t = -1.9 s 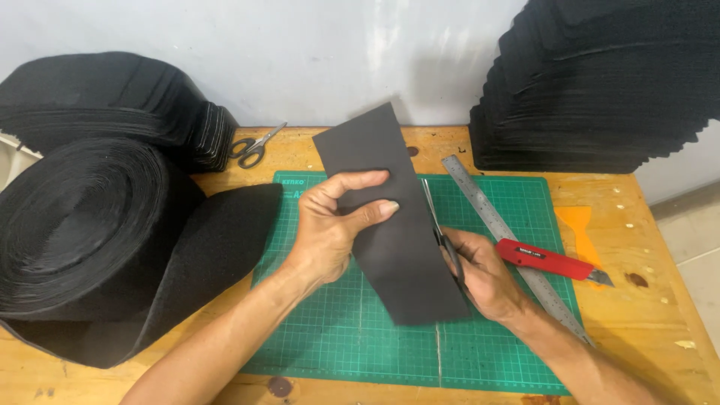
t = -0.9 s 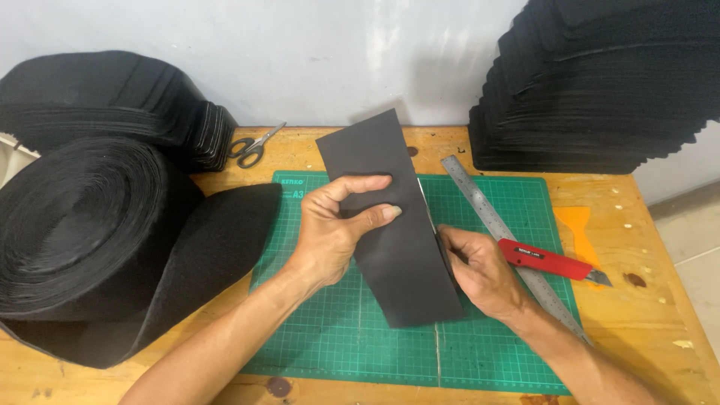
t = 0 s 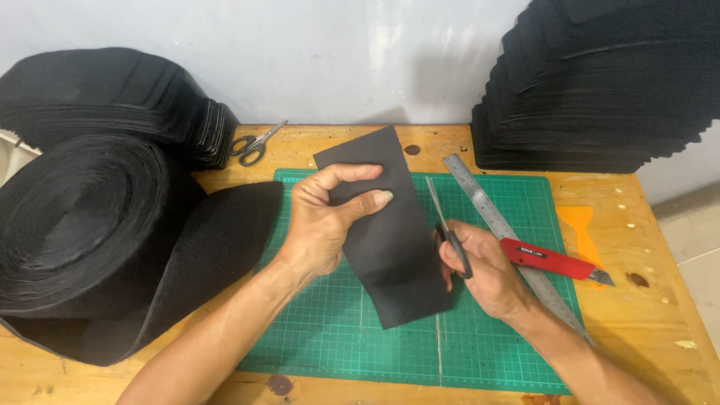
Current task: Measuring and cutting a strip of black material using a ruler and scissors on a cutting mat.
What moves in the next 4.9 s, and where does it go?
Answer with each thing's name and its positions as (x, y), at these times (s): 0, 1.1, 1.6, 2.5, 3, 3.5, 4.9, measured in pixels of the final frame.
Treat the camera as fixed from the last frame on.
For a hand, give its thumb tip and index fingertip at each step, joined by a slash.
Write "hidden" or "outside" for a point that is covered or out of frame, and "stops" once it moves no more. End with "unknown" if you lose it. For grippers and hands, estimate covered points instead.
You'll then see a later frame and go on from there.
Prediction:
cut rectangular strip of black material: (389, 227) (386, 226) (392, 237) (394, 238) (400, 242) (403, 245) (408, 256)
left hand: (386, 197)/(373, 170) (386, 195)/(374, 167) (391, 200)/(380, 173) (393, 202)/(382, 174) (399, 211)/(389, 180) (401, 213)/(393, 181) (414, 227)/(406, 190)
right hand: (440, 248)/(433, 253) (444, 247)/(441, 262) (438, 244)/(411, 255) (427, 250)/(425, 264) (433, 256)/(427, 263) (437, 253)/(433, 266) (431, 244)/(438, 266)

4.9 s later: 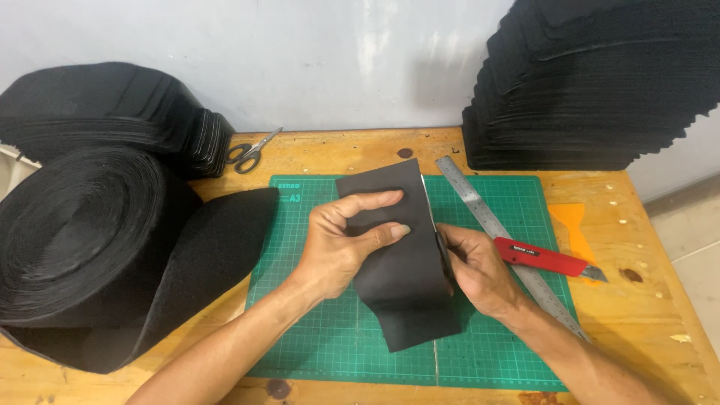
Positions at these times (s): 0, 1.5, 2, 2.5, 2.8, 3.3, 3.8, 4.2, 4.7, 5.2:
cut rectangular strip of black material: (399, 256) (388, 281) (385, 284) (389, 287) (387, 288) (387, 289) (388, 290) (388, 290) (387, 293) (389, 297)
black-handled scissors: (438, 234) (421, 242) (418, 244) (419, 244) (418, 243) (419, 244) (419, 244) (419, 242) (418, 243) (411, 247)
left hand: (405, 228)/(396, 192) (379, 203)/(371, 182) (378, 202)/(373, 182) (382, 205)/(379, 188) (382, 206)/(379, 190) (386, 212)/(382, 196) (386, 213)/(383, 198) (387, 213)/(383, 195) (382, 205)/(385, 203) (379, 208)/(385, 209)
right hand: (422, 244)/(430, 265) (416, 264)/(420, 276) (409, 261)/(425, 279) (410, 265)/(417, 278) (409, 261)/(426, 282) (410, 261)/(420, 277) (408, 265)/(422, 281) (412, 256)/(425, 275) (413, 260)/(419, 279) (400, 260)/(401, 279)

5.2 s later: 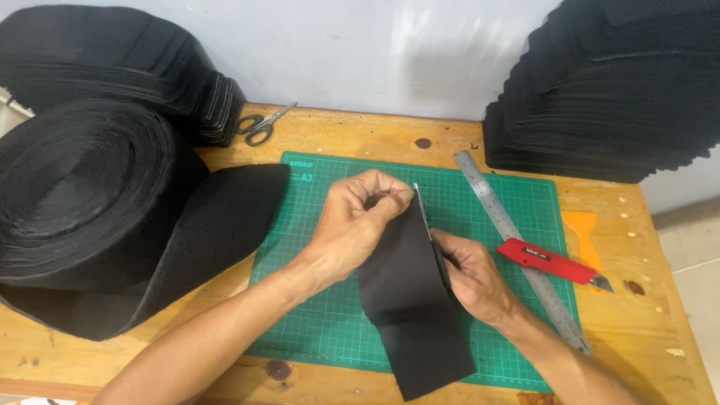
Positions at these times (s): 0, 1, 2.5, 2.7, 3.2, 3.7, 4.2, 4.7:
black-handled scissors: (432, 240) (431, 241) (430, 239) (438, 238) (433, 241) (433, 241) (432, 241) (481, 215)
left hand: (405, 196)/(411, 198) (406, 195)/(413, 196) (404, 193)/(411, 193) (410, 189)/(414, 190) (407, 186)/(408, 188) (407, 188)/(411, 191) (408, 191)/(412, 194) (415, 214)/(420, 190)
right hand: (420, 251)/(418, 271) (421, 254)/(420, 271) (420, 256)/(428, 279) (430, 253)/(424, 268) (423, 256)/(435, 276) (423, 256)/(430, 274) (423, 256)/(432, 274) (443, 238)/(446, 217)

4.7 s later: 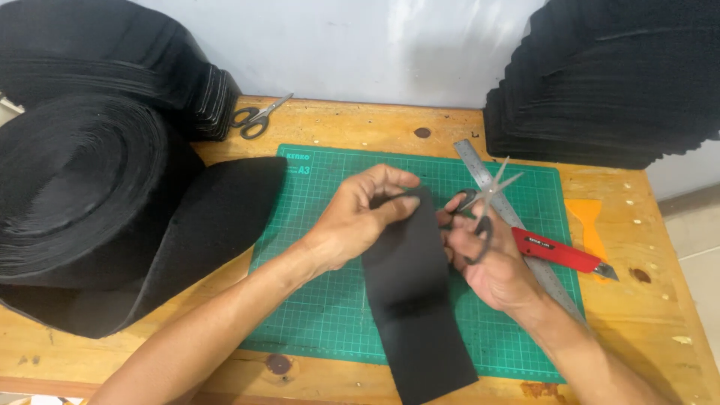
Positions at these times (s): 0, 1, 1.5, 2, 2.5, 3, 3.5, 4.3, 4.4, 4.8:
cut rectangular strip of black material: (411, 290) (364, 224) (356, 232) (345, 205) (375, 232) (379, 231) (369, 230) (357, 188) (357, 187) (352, 194)
black-handled scissors: (481, 205) (456, 212) (440, 214) (431, 234) (467, 208) (466, 212) (470, 234) (477, 336) (473, 300) (446, 237)
left hand: (414, 205)/(419, 181) (399, 192)/(383, 153) (417, 219)/(414, 206) (409, 192)/(397, 161) (421, 231)/(416, 203) (430, 239)/(423, 217) (415, 242)/(424, 211) (400, 191)/(381, 179) (400, 191)/(380, 183) (399, 197)/(383, 183)
right hand: (443, 229)/(446, 208) (427, 235)/(451, 211) (419, 237)/(441, 216) (421, 255)/(422, 268) (440, 231)/(444, 207) (439, 238)/(452, 213) (444, 275)/(445, 233) (492, 351)/(466, 322) (488, 332)/(452, 310) (444, 271)/(442, 277)

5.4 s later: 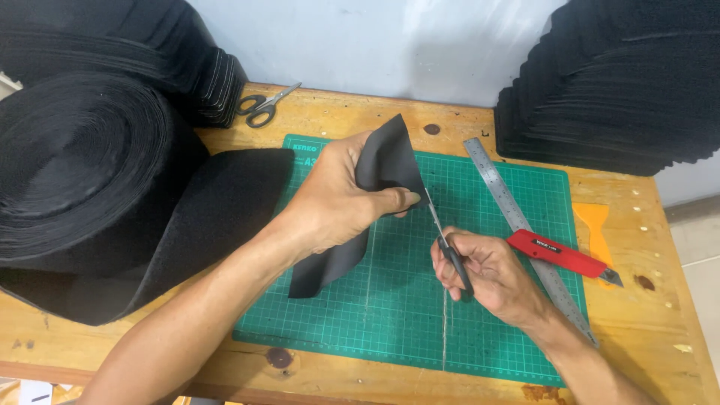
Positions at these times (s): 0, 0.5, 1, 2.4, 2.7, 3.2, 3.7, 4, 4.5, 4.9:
cut rectangular strip of black material: (366, 200) (366, 201) (365, 201) (369, 222) (363, 213) (369, 224) (370, 229) (371, 231) stops
black-handled scissors: (443, 240) (442, 241) (441, 240) (478, 217) (448, 233) (451, 232) stops
left hand: (414, 195)/(400, 178) (415, 197)/(399, 181) (414, 198)/(399, 181) (428, 196)/(417, 184) (420, 186)/(405, 172) (431, 196)/(413, 182) (436, 207)/(423, 190) (430, 207)/(424, 193) (436, 209)/(433, 203) (428, 189)/(424, 199)
right hand: (438, 274)/(442, 280) (437, 273)/(441, 280) (431, 267)/(440, 281) (471, 233)/(458, 242) (440, 263)/(444, 268) (440, 261)/(450, 271) (439, 257)/(449, 268) (441, 258)/(447, 264) (446, 255)/(448, 260) (445, 254)/(450, 258)

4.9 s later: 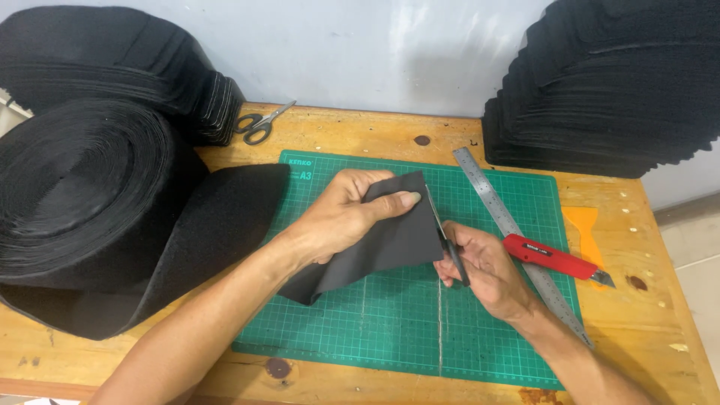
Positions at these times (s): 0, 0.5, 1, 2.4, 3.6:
cut rectangular strip of black material: (366, 245) (369, 249) (369, 253) (424, 190) (373, 162)
black-handled scissors: (444, 236) (445, 237) (444, 236) (488, 208) (448, 236)
left hand: (416, 198)/(413, 208) (415, 201)/(410, 208) (418, 207)/(410, 216) (433, 214)/(414, 198) (409, 185)/(388, 154)
right hand: (437, 261)/(442, 265) (435, 261)/(443, 270) (435, 260)/(445, 267) (459, 230)/(482, 213) (439, 254)/(440, 274)

